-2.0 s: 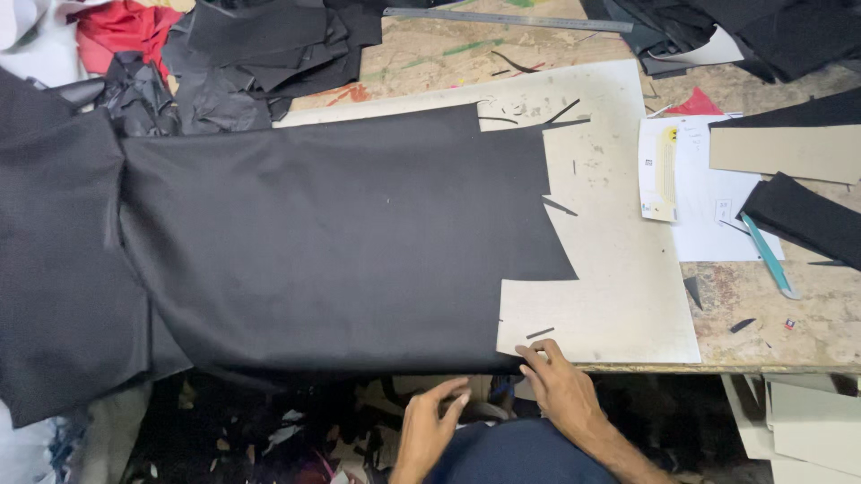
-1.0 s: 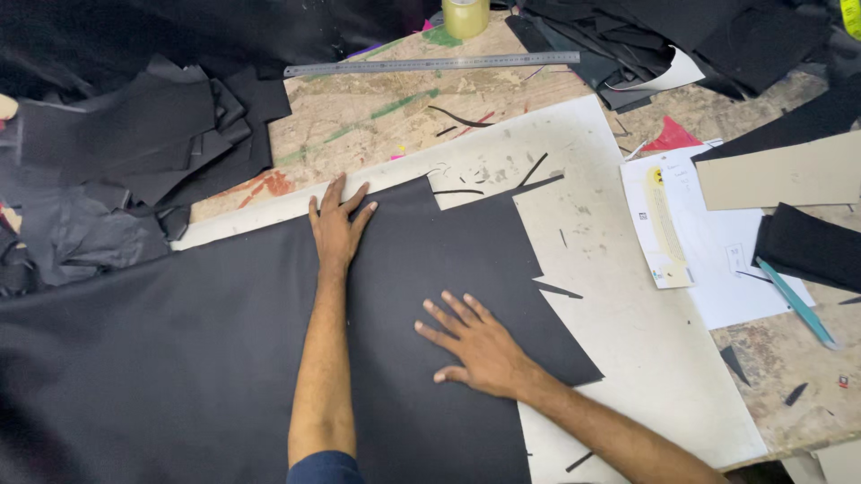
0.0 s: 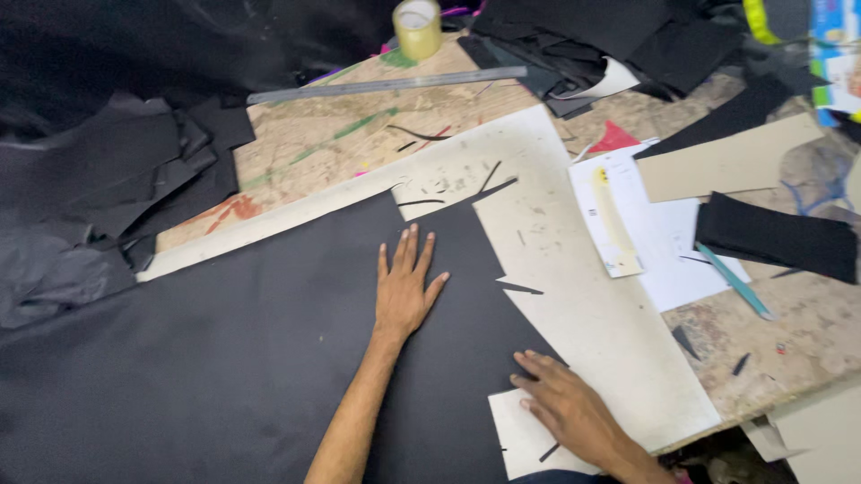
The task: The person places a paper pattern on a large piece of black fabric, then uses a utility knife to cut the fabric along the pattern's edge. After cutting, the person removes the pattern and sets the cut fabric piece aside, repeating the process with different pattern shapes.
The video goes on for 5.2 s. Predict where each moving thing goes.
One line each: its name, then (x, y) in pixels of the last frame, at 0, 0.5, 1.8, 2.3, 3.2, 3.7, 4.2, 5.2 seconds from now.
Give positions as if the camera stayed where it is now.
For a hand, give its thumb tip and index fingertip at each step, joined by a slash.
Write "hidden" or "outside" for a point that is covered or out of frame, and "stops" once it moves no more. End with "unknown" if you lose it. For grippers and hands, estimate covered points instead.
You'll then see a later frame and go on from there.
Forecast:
cardboard pattern with yellow printed side: (727, 161) (743, 157) (458, 321) (463, 304) (459, 299) (463, 299) (456, 298) (453, 300)
left hand: (449, 275)/(430, 235) (577, 406)/(560, 352) (452, 308)/(420, 274) (466, 296)/(440, 259) (475, 307)/(449, 217) (470, 304)/(443, 215) (464, 304)/(441, 215) (463, 302)/(440, 217)
right hand: (526, 399)/(518, 364) (632, 187)/(685, 141) (495, 352)/(485, 320) (503, 322)/(492, 305) (507, 319)/(502, 307) (507, 318)/(501, 306) (497, 314)/(497, 300) (496, 311)/(495, 296)

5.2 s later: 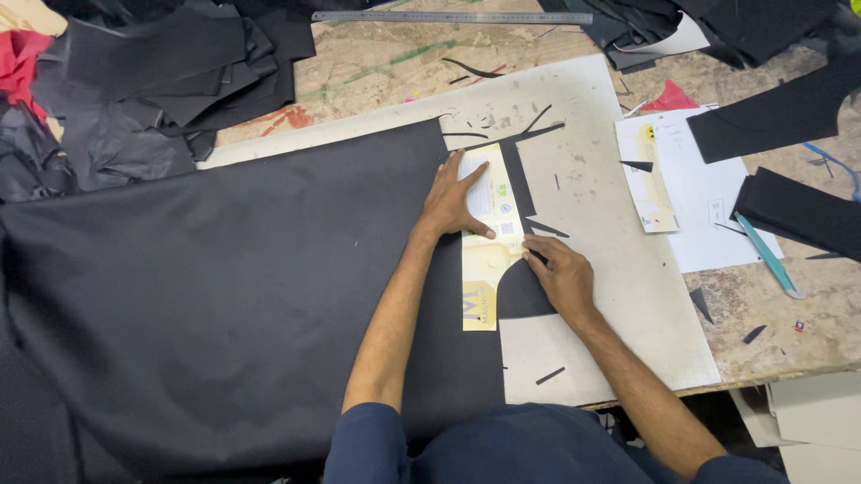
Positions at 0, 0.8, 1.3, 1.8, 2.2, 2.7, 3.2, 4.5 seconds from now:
teal utility knife: (767, 255) (767, 255) (767, 255) (759, 234) (754, 233) (570, 182) (529, 156) (565, 183)
left hand: (495, 245)/(487, 159) (495, 242)/(490, 160) (497, 252)/(502, 166) (497, 258)/(502, 163) (494, 259)/(500, 164) (509, 266)/(514, 170) (525, 273)/(528, 174) (523, 262)/(522, 163)
right hand: (526, 257)/(527, 243) (528, 256)/(529, 243) (526, 266)/(521, 247) (742, 226)/(757, 216) (741, 227)/(757, 224) (563, 186)/(567, 165) (519, 158)/(519, 138) (573, 190)/(565, 176)

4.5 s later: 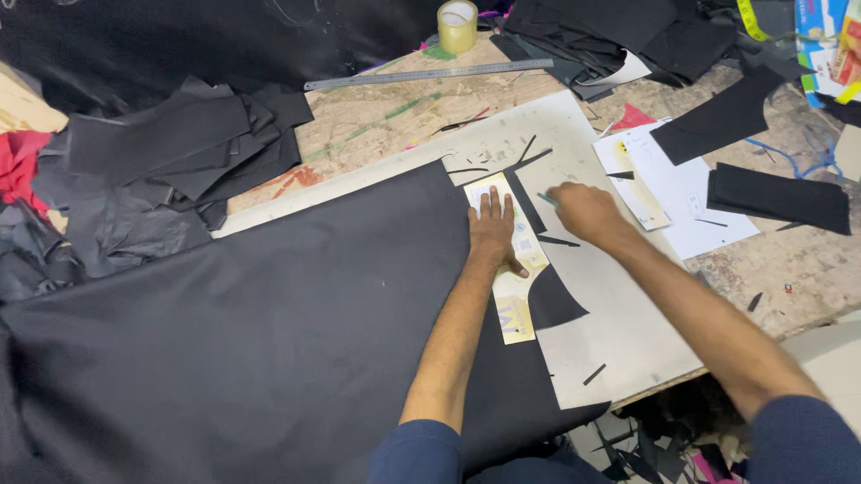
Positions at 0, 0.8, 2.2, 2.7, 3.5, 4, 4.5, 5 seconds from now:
teal utility knife: (554, 203) (536, 287) (535, 379) (562, 325) (567, 277) (556, 327) (570, 347) (621, 309)
small curved black fabric offcut: hidden hidden (545, 293) (545, 293) (545, 293) (545, 293) (545, 293) (562, 310)
left hand: (525, 280)/(506, 192) (530, 243)/(534, 177) (539, 243)/(563, 195) (517, 319)/(514, 251) (523, 316)/(560, 267) (535, 325)/(579, 276) (535, 323)/(575, 271) (508, 306)/(543, 261)
right hand: (561, 208)/(550, 197) (528, 289)/(524, 272) (541, 394)/(536, 367) (545, 348)/(525, 340) (568, 277)/(566, 297) (565, 300)/(567, 305) (572, 361)/(580, 361) (591, 327)/(597, 327)

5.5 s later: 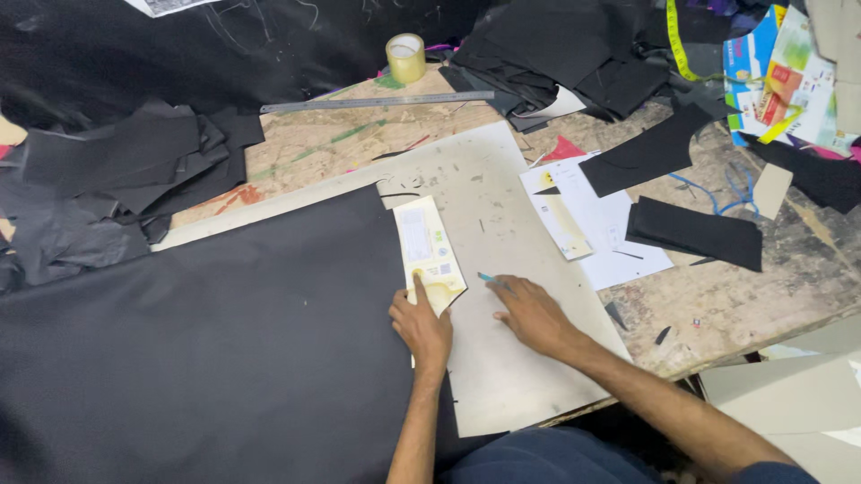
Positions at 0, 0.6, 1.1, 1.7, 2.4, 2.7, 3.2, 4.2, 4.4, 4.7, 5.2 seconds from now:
large black fabric sheet: (229, 350) (229, 350) (229, 350) (229, 350) (229, 350) (229, 350) (229, 350) (229, 350) (229, 350) (229, 350) (203, 422)
cardboard pattern with yellow printed side: (430, 273) (303, 294) (300, 330) (298, 327) (311, 319) (326, 309) (326, 298) (860, 420) (742, 398) stops
black fabric panel with curved notch: (646, 153) (653, 151) outside hidden hidden hidden hidden hidden hidden hidden hidden
long black fabric panel with curved notch: hidden (424, 275) (424, 275) (429, 286) (111, 252) outside (57, 176) hidden hidden hidden hidden
left hand: (447, 311)/(413, 276) (318, 339)/(315, 330) (318, 377)/(295, 375) (319, 364)/(299, 358) (337, 336)/(319, 330) (359, 331)/(345, 324) (367, 323)/(350, 311) outside/(361, 477) outside/(344, 460) outside/(343, 464) outside
right hand: (501, 316)/(496, 282) (602, 176)/(608, 171) outside (417, 240)/(419, 218) (141, 159)/(83, 161) (78, 57)/(58, 8) (299, 289)/(284, 256) (768, 437)/(796, 436) (653, 440)/(651, 424) (511, 475)/(503, 450) (449, 473)/outside

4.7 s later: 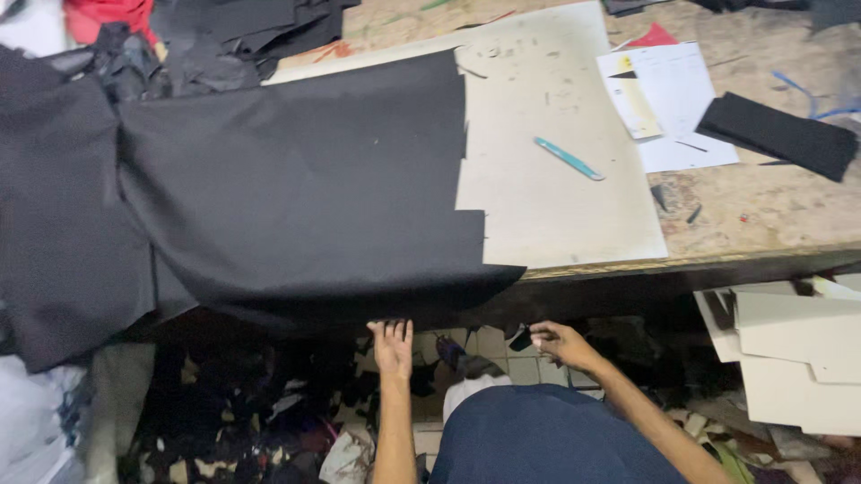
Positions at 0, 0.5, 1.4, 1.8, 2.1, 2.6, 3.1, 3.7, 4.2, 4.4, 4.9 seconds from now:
large black fabric sheet: (282, 195) (278, 213) (222, 59) (232, 28) (268, 114) (300, 159) (313, 142) (403, 80) stops
teal utility knife: (569, 159) (569, 159) (569, 159) (569, 159) (569, 159) (569, 159) (569, 159) (564, 159) (711, 155) (790, 161) (816, 143)
rectangular black fabric piece: (778, 136) (778, 136) (778, 136) (778, 136) (778, 136) (778, 136) (778, 136) (778, 136) (778, 136) (803, 144) (802, 126)
left hand: (365, 311)/(384, 297) (380, 341)/(381, 338) (25, 136)/(21, 153) (60, 174)/(50, 181) (163, 249)/(150, 254) (430, 210)/(423, 182) (311, 165)/(277, 157) (326, 203)/(322, 196) (468, 224)/(474, 216) (519, 226)/(530, 217) (542, 251)/(555, 247)
right hand: (524, 335)/(522, 320) (470, 319)/(470, 340) outside outside (528, 198)/(552, 187) (539, 196)/(537, 196) (569, 217)/(555, 207) (560, 175)/(561, 164) (691, 170)/(704, 153) (754, 173)/(770, 150) (811, 152)/(810, 123)

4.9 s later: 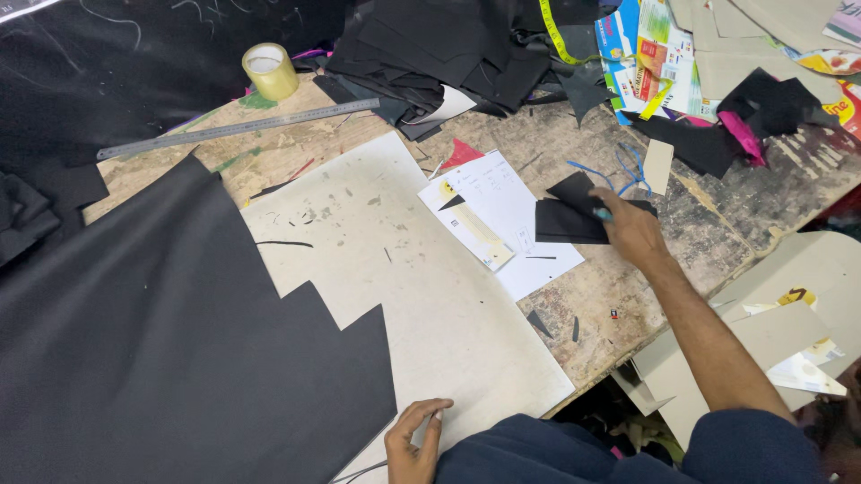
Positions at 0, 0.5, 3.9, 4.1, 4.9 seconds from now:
teal utility knife: (609, 218) (612, 232) (508, 336) (496, 339) (490, 243)
rectangular black fabric piece: (592, 202) (601, 209) (582, 219) stops
right hand: (605, 213)/(594, 190) (582, 240)/(581, 221) (477, 357)/(473, 335) (490, 344)/(482, 333) (472, 253)/(494, 217)

